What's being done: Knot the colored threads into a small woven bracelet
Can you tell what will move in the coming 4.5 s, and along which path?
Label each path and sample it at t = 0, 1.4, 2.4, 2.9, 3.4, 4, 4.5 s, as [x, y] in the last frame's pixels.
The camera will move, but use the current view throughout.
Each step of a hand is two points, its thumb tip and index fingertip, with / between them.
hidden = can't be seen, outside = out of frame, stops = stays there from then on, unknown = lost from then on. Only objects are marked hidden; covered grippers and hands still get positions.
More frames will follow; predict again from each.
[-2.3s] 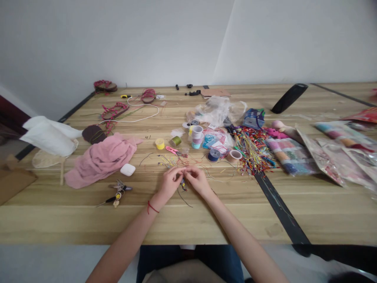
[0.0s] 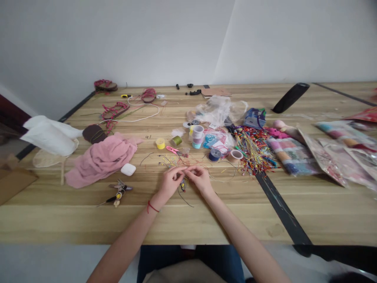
right hand: [184, 170]/[187, 172] [184, 174]/[195, 170] [184, 173]/[186, 175] [186, 169]/[186, 171] [185, 171]/[187, 172] [185, 173]/[187, 169] [185, 173]/[186, 167]

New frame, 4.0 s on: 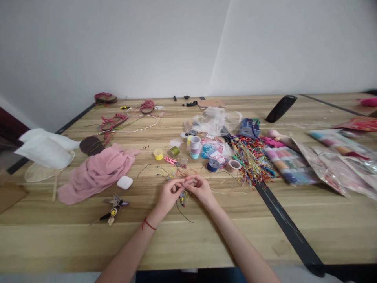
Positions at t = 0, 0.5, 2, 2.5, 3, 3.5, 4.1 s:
right hand: [183, 185]/[186, 180] [184, 184]/[185, 178] [184, 181]/[185, 181] [182, 185]/[182, 185] [182, 187]/[181, 183] [181, 187]/[181, 186] [180, 188]/[181, 187]

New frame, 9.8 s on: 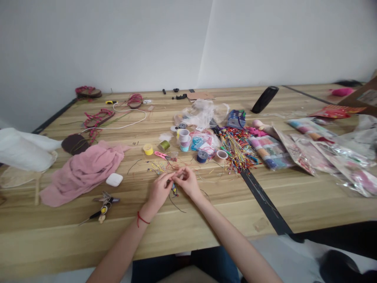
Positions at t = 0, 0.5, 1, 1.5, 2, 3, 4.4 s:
right hand: [171, 177]/[178, 173] [172, 176]/[173, 171] [172, 177]/[173, 178] stops

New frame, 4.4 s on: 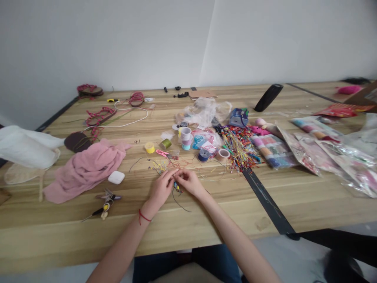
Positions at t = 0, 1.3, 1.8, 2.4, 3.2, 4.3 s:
left hand: [172, 179]/[178, 170] [173, 180]/[174, 176] [175, 180]/[175, 178] [175, 181]/[176, 178] [171, 180]/[177, 183] [180, 185]/[177, 182]
right hand: [174, 177]/[175, 179] [180, 171]/[180, 173] [186, 165]/[187, 166] [185, 165]/[183, 162] [183, 176]/[182, 180] [182, 176]/[181, 179]

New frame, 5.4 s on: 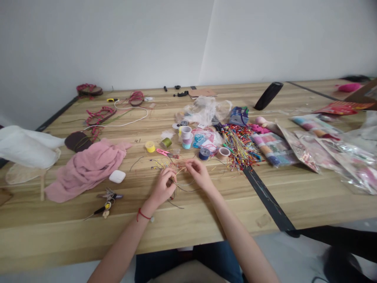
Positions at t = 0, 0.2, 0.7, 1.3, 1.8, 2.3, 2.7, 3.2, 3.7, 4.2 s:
left hand: [171, 184]/[175, 184] [171, 180]/[173, 181] [174, 182]/[180, 175] [172, 180]/[176, 183] [175, 177]/[181, 175] [175, 175]/[176, 173] [175, 175]/[174, 173] [176, 176]/[175, 173] [176, 176]/[170, 173] [176, 177]/[177, 173]
right hand: [186, 164]/[184, 163] [180, 170]/[178, 170] [185, 165]/[184, 164] [183, 167]/[181, 168] [181, 174]/[178, 172] [179, 174]/[177, 172] [177, 174]/[178, 170] [176, 175]/[178, 171] [175, 175]/[177, 175] [177, 174]/[177, 175]

